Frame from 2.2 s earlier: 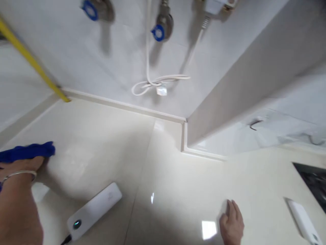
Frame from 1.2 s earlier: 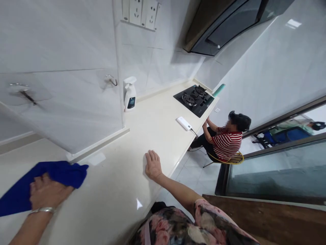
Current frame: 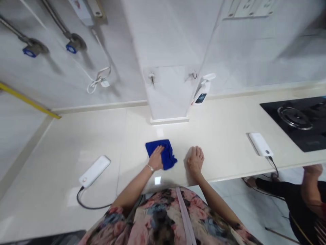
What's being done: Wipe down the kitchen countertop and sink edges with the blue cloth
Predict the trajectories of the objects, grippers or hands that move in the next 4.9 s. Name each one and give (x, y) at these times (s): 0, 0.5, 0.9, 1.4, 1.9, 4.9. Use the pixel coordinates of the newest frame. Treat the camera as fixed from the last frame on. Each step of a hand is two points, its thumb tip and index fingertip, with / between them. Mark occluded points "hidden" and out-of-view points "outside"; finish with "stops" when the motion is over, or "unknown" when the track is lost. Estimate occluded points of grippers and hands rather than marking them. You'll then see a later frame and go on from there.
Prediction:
blue cloth: (160, 154) (137, 132) (136, 126) (148, 148) (148, 152) (142, 115)
left hand: (167, 162)/(167, 149) (146, 132)/(140, 127) (145, 127)/(141, 123) (157, 152)/(154, 142) (156, 156)/(154, 146) (148, 110)/(148, 108)

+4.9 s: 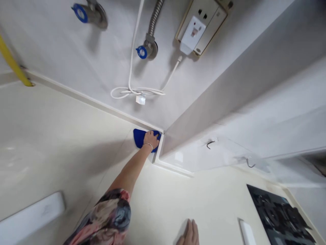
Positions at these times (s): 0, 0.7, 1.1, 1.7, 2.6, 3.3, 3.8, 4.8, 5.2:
blue cloth: (147, 140) (145, 146) (146, 142) (147, 140) (149, 142) (144, 155) (146, 148) (145, 154) (142, 164)
left hand: (158, 139)/(157, 135) (155, 145)/(155, 142) (158, 142)/(156, 139) (158, 140)/(158, 137) (157, 142)/(161, 138) (153, 156)/(157, 155) (155, 148)/(159, 147) (153, 155)/(158, 153) (151, 163)/(156, 160)

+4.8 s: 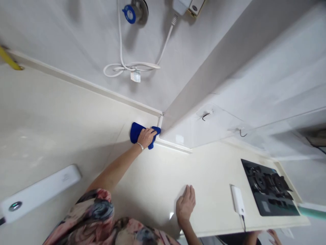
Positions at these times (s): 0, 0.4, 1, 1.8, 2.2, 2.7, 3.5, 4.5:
blue cloth: (145, 135) (143, 143) (142, 145) (144, 118) (147, 118) (148, 119) (140, 116) (125, 113)
left hand: (152, 135)/(157, 134) (151, 141)/(156, 140) (149, 143)/(153, 141) (151, 113)/(152, 111) (155, 115)/(158, 114) (156, 116)/(160, 115) (148, 113)/(152, 111) (131, 108)/(133, 103)

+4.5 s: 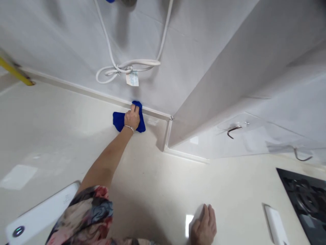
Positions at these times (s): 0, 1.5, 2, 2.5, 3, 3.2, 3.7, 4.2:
blue cloth: (130, 119) (153, 150) (151, 156) (154, 157) (154, 160) (155, 159) (156, 158) (156, 156)
left hand: (137, 114)/(139, 107) (161, 148)/(168, 142) (155, 152)/(161, 148) (159, 152)/(159, 145) (159, 152)/(159, 155) (156, 153)/(157, 157) (158, 153)/(161, 152) (161, 149)/(162, 147)

